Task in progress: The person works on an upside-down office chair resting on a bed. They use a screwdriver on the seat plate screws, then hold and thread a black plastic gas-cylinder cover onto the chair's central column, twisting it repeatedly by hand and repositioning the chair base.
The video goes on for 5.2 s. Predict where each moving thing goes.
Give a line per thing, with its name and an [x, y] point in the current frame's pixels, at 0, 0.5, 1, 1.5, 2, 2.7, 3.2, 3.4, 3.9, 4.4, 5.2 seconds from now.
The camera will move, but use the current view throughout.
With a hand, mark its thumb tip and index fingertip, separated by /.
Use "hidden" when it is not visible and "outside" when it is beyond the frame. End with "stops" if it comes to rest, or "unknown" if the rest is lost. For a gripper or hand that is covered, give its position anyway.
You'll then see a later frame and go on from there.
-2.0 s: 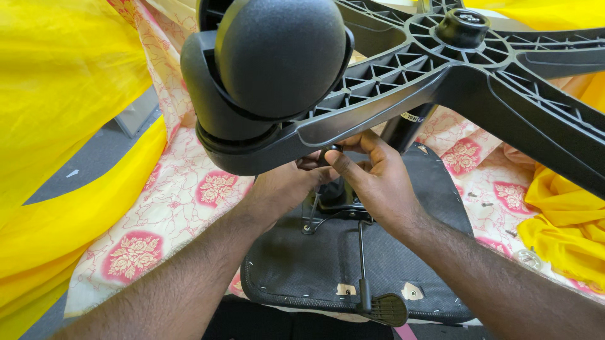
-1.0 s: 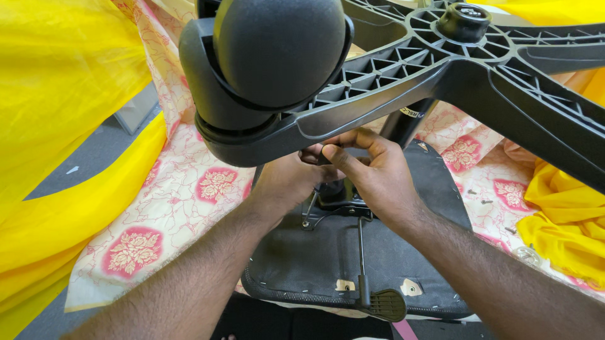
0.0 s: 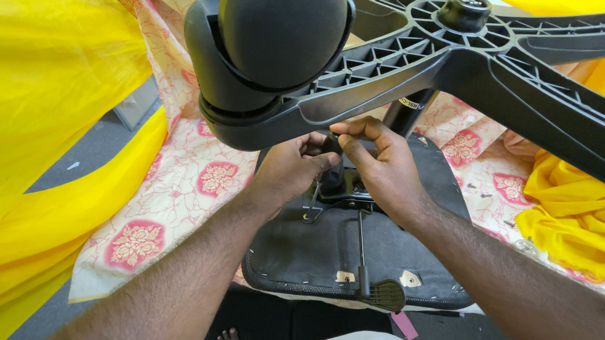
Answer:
left hand: [336, 158]/[335, 150] [349, 164]/[335, 157] [339, 161]/[324, 142] [348, 161]/[345, 148] [338, 157]/[331, 145] [342, 163]/[335, 151] [348, 168]/[340, 155] [344, 167]/[343, 155] [343, 167]/[339, 157] [346, 168]/[337, 157] [348, 170]/[328, 161]
right hand: [343, 139]/[334, 131] [335, 141]/[333, 133] [342, 136]/[331, 129] [337, 140]/[334, 136] [343, 137]/[338, 128] [338, 143]/[331, 134] [330, 146]/[332, 138] [336, 142]/[332, 136] [354, 141]/[340, 134] [336, 148]/[332, 135] [332, 149]/[329, 135]

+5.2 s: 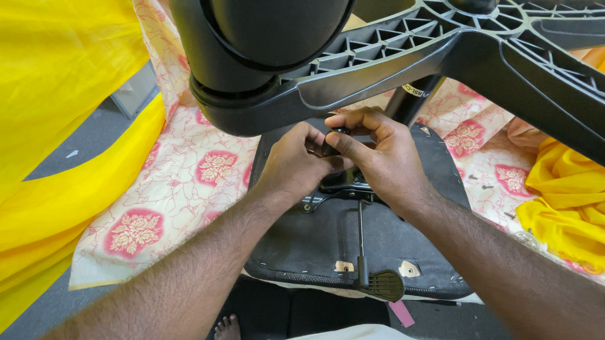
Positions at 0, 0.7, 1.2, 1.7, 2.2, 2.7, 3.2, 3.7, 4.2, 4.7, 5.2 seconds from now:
black-handled screwdriver: [328, 151] [330, 151] [327, 150] [318, 154] [313, 156] [314, 150] [318, 153] [334, 152] [335, 151] [338, 154] [339, 154]
left hand: [349, 160]/[328, 150] [347, 167]/[329, 157] [332, 166]/[330, 157] [332, 166]/[324, 157] [329, 167]/[323, 157] [335, 156]/[330, 137] [333, 162]/[319, 150] [333, 161]/[336, 148] [329, 162]/[336, 151] [332, 160]/[341, 149] [332, 162]/[341, 151]
right hand: [333, 138]/[330, 123] [336, 136]/[332, 129] [340, 136]/[333, 126] [322, 138]/[321, 128] [319, 142]/[313, 136] [325, 134]/[315, 131] [320, 145]/[321, 128] [340, 146]/[340, 119] [338, 149]/[343, 126] [338, 148]/[349, 126] [340, 148]/[351, 124]

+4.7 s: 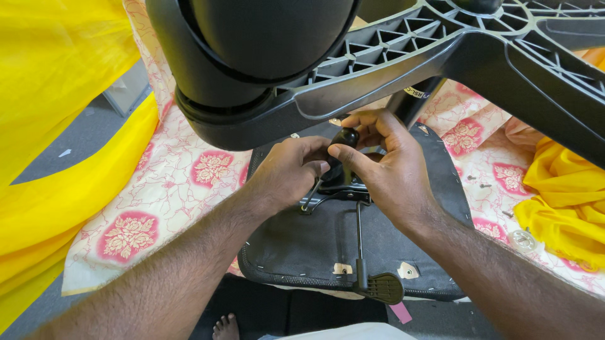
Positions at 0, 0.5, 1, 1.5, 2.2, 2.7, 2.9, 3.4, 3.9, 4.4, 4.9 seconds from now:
black-handled screwdriver: [335, 156] [336, 156] [338, 156] [332, 157] [333, 151] [333, 156] [335, 155] [365, 178] [357, 195] [361, 191] [357, 195]
left hand: [328, 162]/[338, 150] [328, 164]/[338, 152] [329, 163]/[339, 152] [331, 168]/[334, 153] [349, 167]/[335, 152] [340, 166]/[338, 154] [342, 167]/[340, 153] [310, 218]/[309, 201] [297, 214]/[302, 206] [308, 213]/[304, 205] [305, 247]/[310, 242]
right hand: [335, 150]/[346, 127] [337, 150]/[348, 126] [340, 149]/[351, 125] [339, 152]/[341, 128] [340, 144]/[339, 128] [337, 158]/[335, 133] [340, 155]/[342, 128] [365, 171]/[367, 145] [355, 192]/[359, 164] [359, 187]/[364, 161] [356, 192]/[359, 164]

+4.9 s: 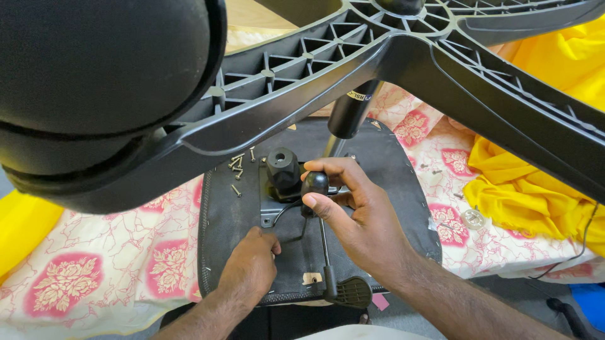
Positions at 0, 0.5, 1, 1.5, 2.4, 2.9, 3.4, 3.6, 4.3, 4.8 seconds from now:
black-handled screwdriver: [309, 202] [308, 207] [300, 212] [354, 197] [408, 172] [414, 162] [409, 159] [404, 156] [390, 166] [391, 170]
black five-leg chair base with casters: [399, 17] [399, 17] [399, 17] [399, 17] [393, 47] [386, 43] [384, 37] [384, 30] [372, 15] [372, 15]
left hand: [271, 258]/[275, 252] [274, 261]/[272, 244] [301, 247]/[289, 224] [340, 221]/[329, 218] [380, 198]/[367, 200] [385, 192]/[370, 196] [368, 202]/[361, 204] [359, 207]/[354, 207] [347, 219]/[341, 215] [332, 213]/[327, 211]
right hand: [308, 199]/[309, 170] [304, 206]/[305, 176] [295, 212]/[292, 181] [375, 192]/[381, 146] [463, 152]/[497, 95] [461, 143]/[491, 87] [465, 140]/[485, 77] [465, 141]/[483, 81] [434, 147]/[441, 111] [428, 154]/[451, 135]

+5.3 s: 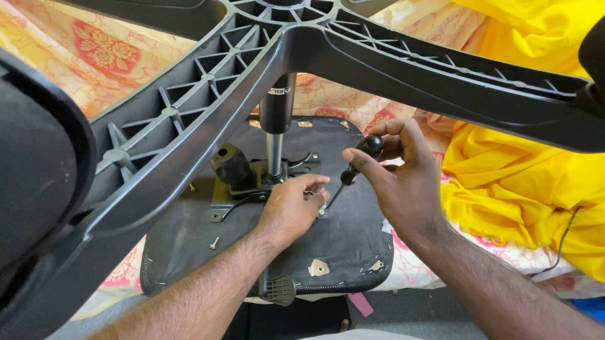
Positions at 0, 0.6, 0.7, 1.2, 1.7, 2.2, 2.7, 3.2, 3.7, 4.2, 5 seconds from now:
black-handled screwdriver: [352, 172] [348, 173] [348, 172] [346, 174] [346, 173] [343, 177] [338, 174] [342, 170] [344, 170] [354, 173] [355, 164]
left hand: [324, 196]/[325, 183] [341, 190]/[341, 183] [340, 190]/[341, 183] [338, 191]/[339, 186] [338, 189]/[340, 184] [335, 194]/[337, 187] [336, 194]/[332, 186] [348, 180]/[346, 148] [348, 174]/[344, 162] [369, 185]/[368, 158] [363, 179]/[362, 158]
right hand: [348, 156]/[373, 140] [339, 154]/[370, 144] [337, 154]/[370, 144] [336, 157]/[366, 144] [338, 154]/[368, 143] [332, 160]/[366, 148] [330, 174]/[350, 150] [338, 176]/[345, 144] [343, 158]/[347, 139] [363, 171]/[356, 156] [345, 165]/[352, 148]

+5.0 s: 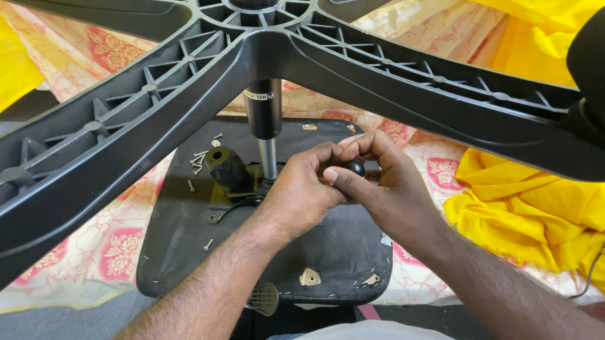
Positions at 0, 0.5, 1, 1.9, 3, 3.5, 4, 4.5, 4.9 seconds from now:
black-handled screwdriver: [346, 176] [348, 179] [335, 178] [341, 177] [336, 177] stops
left hand: [354, 192]/[355, 169] [353, 190]/[362, 161] [346, 181]/[343, 160] [350, 179]/[353, 159] [345, 182]/[347, 155] [349, 186]/[336, 161] [346, 183]/[345, 158] [353, 188]/[342, 163] [345, 186]/[349, 157]
right hand: [333, 177]/[343, 159] [351, 172]/[355, 158] [347, 163]/[331, 151] [364, 159]/[341, 154] [357, 150]/[337, 152] [339, 167]/[341, 149] [348, 156]/[328, 152] [341, 165]/[341, 149] [350, 161]/[332, 158]

